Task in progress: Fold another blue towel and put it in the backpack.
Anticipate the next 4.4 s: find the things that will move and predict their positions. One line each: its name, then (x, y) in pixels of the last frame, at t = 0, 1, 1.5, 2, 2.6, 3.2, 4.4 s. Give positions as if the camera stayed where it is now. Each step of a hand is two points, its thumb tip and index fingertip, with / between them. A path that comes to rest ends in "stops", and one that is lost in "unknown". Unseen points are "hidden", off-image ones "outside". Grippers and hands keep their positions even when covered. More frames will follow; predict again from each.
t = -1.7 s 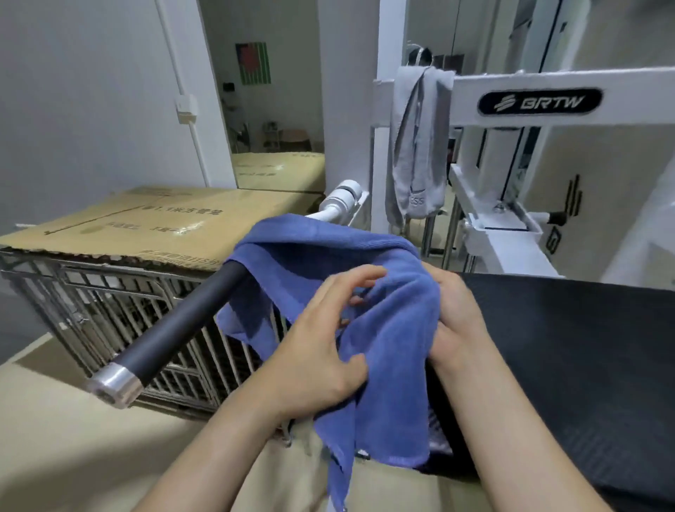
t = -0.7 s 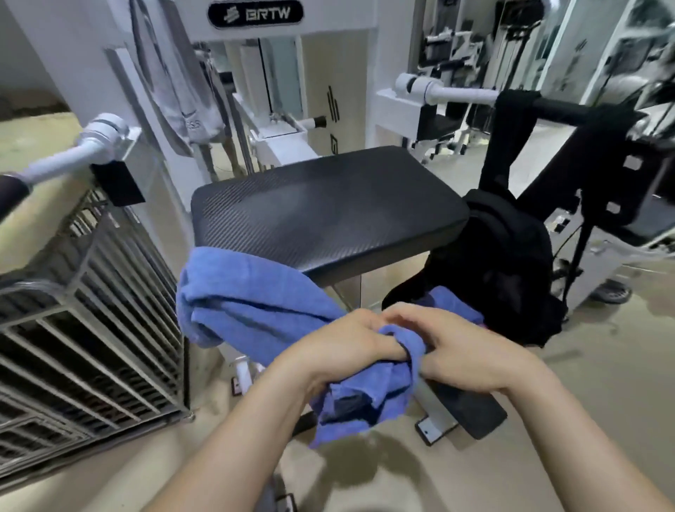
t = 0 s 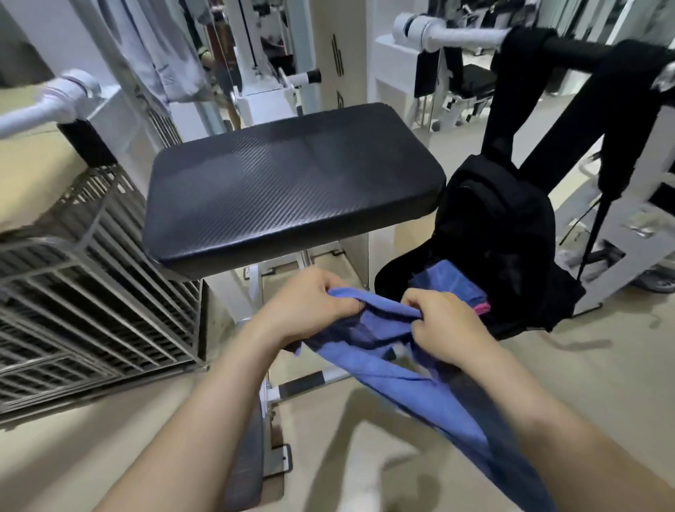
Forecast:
blue towel: (417, 380) (298, 224) (288, 210) (265, 194) (300, 200) (289, 208) (289, 229)
left hand: (358, 304)/(340, 314) (155, 130)/(166, 152) (175, 91)/(176, 105) (210, 158)/(201, 169) (265, 335)/(260, 319) (271, 286)/(248, 329) (204, 258)/(219, 264)
right hand: (424, 322)/(413, 317) (368, 98)/(382, 135) (310, 102)/(314, 92) (250, 133)/(242, 132) (271, 259)/(255, 244) (302, 298)/(297, 305) (334, 347)/(338, 331)

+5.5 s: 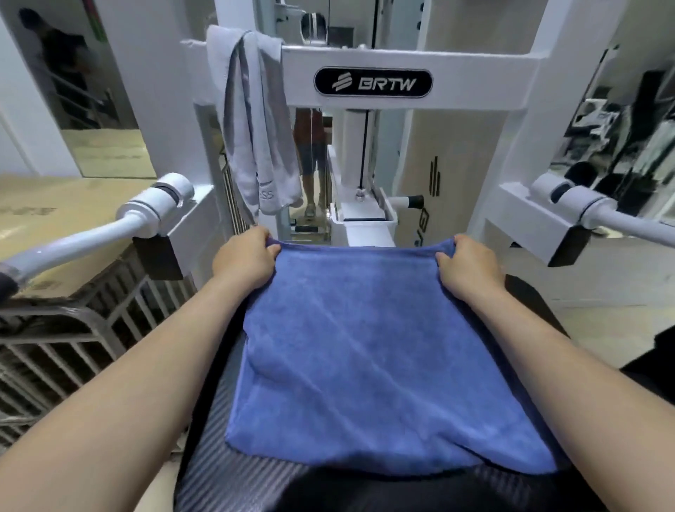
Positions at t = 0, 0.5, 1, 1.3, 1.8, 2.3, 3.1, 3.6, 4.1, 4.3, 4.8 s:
blue towel: (374, 354) (374, 349) (380, 359) (381, 362) (412, 271) (453, 479) outside (350, 440) (353, 440) (363, 452) (364, 461)
left hand: (276, 245)/(269, 250) (348, 254)/(340, 263) (341, 251)/(338, 250) (324, 255)/(319, 248) (254, 153)/(281, 128) outside outside (215, 273)/(215, 259) (249, 439)/(274, 400) outside outside
right hand: (444, 251)/(450, 256) (370, 255)/(374, 245) (383, 253)/(386, 255) (400, 264)/(400, 257) (547, 181)/(538, 125) (578, 490)/(552, 496) outside (492, 296)/(478, 280) (381, 388)/(382, 342) outside/(298, 503) outside/(339, 480)

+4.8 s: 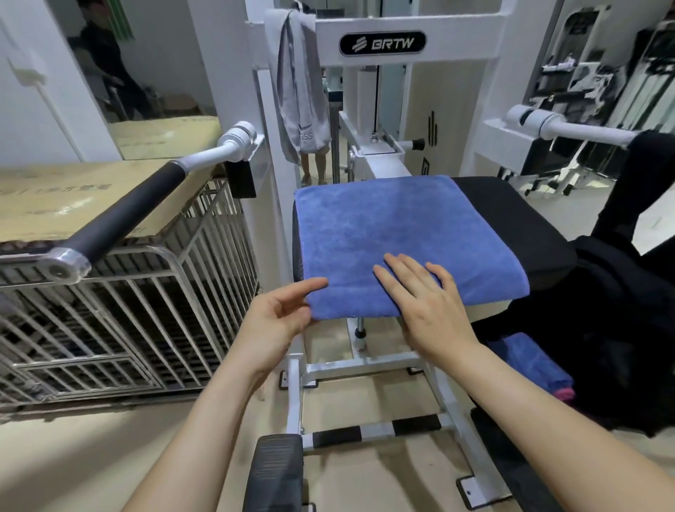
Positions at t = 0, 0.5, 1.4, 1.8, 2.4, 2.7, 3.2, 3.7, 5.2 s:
blue towel: (401, 243) (387, 245) (364, 237) (369, 236) (380, 258) (406, 372) (446, 431) (508, 413) (530, 347)
left hand: (312, 313)/(330, 285) (296, 302)/(319, 297) (285, 212)/(280, 234) (303, 234)/(302, 247) (306, 251)/(323, 198) (395, 327)/(389, 315) (463, 373)/(446, 354) (531, 392)/(507, 379) (536, 339)/(527, 344)
right hand: (413, 302)/(386, 267) (466, 296)/(439, 296) (452, 199)/(456, 198) (432, 218)/(460, 220) (416, 228)/(417, 217) (400, 334)/(396, 314) (462, 342)/(447, 376) (538, 372)/(529, 350) (539, 353)/(535, 341)

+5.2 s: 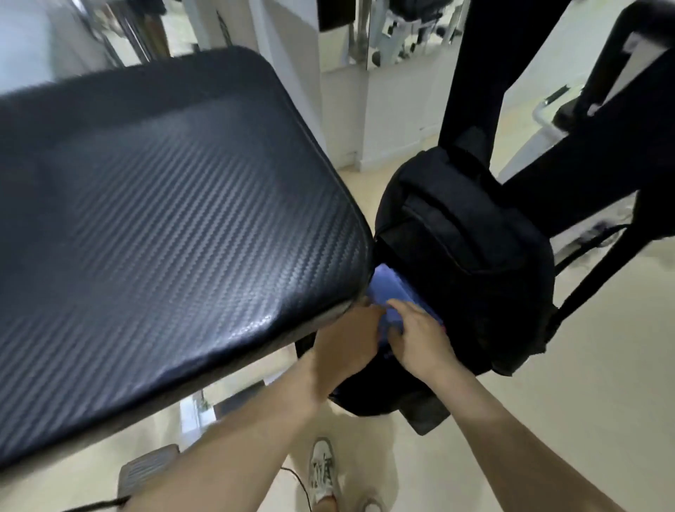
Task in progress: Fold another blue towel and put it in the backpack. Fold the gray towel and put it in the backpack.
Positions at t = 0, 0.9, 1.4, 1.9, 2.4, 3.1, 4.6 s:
blue towel: (392, 296) (379, 309) stops
left hand: (380, 319)/(375, 318) outside/(16, 34) outside outside outside unknown
right hand: (391, 324)/(390, 301) (70, 56)/(62, 10) outside outside outside unknown

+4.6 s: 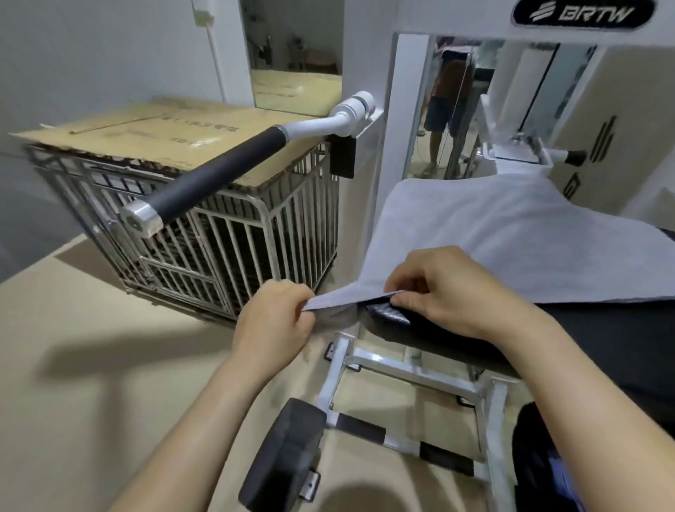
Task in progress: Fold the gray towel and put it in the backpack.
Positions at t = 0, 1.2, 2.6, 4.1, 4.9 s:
gray towel: (506, 241) (663, 239) (562, 221) (162, 389) (525, 344)
left hand: (303, 312)/(311, 314) (632, 256)/(620, 248) (427, 285)/(439, 264) (74, 348)/(74, 351) (362, 185)/(366, 194)
right hand: (388, 296)/(385, 294) outside/(651, 276) (526, 86)/(538, 84) (253, 298)/(263, 272) (596, 206)/(590, 210)

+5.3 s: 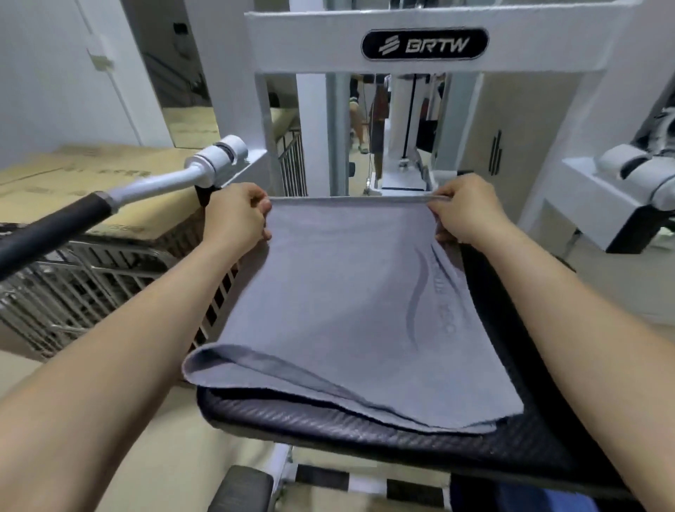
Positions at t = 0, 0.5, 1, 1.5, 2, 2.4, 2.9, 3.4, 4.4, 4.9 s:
gray towel: (353, 311) (353, 296) (350, 315) (350, 315) (349, 312) (356, 317) (309, 343) (324, 498) outside (550, 504)
left hand: (264, 198)/(270, 208) (245, 223)/(261, 213) (220, 346)/(237, 341) (308, 292)/(317, 264) (271, 286)/(247, 289) (257, 300)/(239, 248) (299, 293)/(301, 278) (307, 422)/(296, 400) outside (527, 511)/(539, 496)
right hand: (434, 199)/(428, 205) (462, 227)/(439, 221) (511, 361)/(485, 355) (342, 291)/(347, 257) (417, 284)/(473, 254) (438, 304)/(462, 257) (330, 292)/(320, 225) (353, 390)/(314, 377) outside outside/(595, 480)

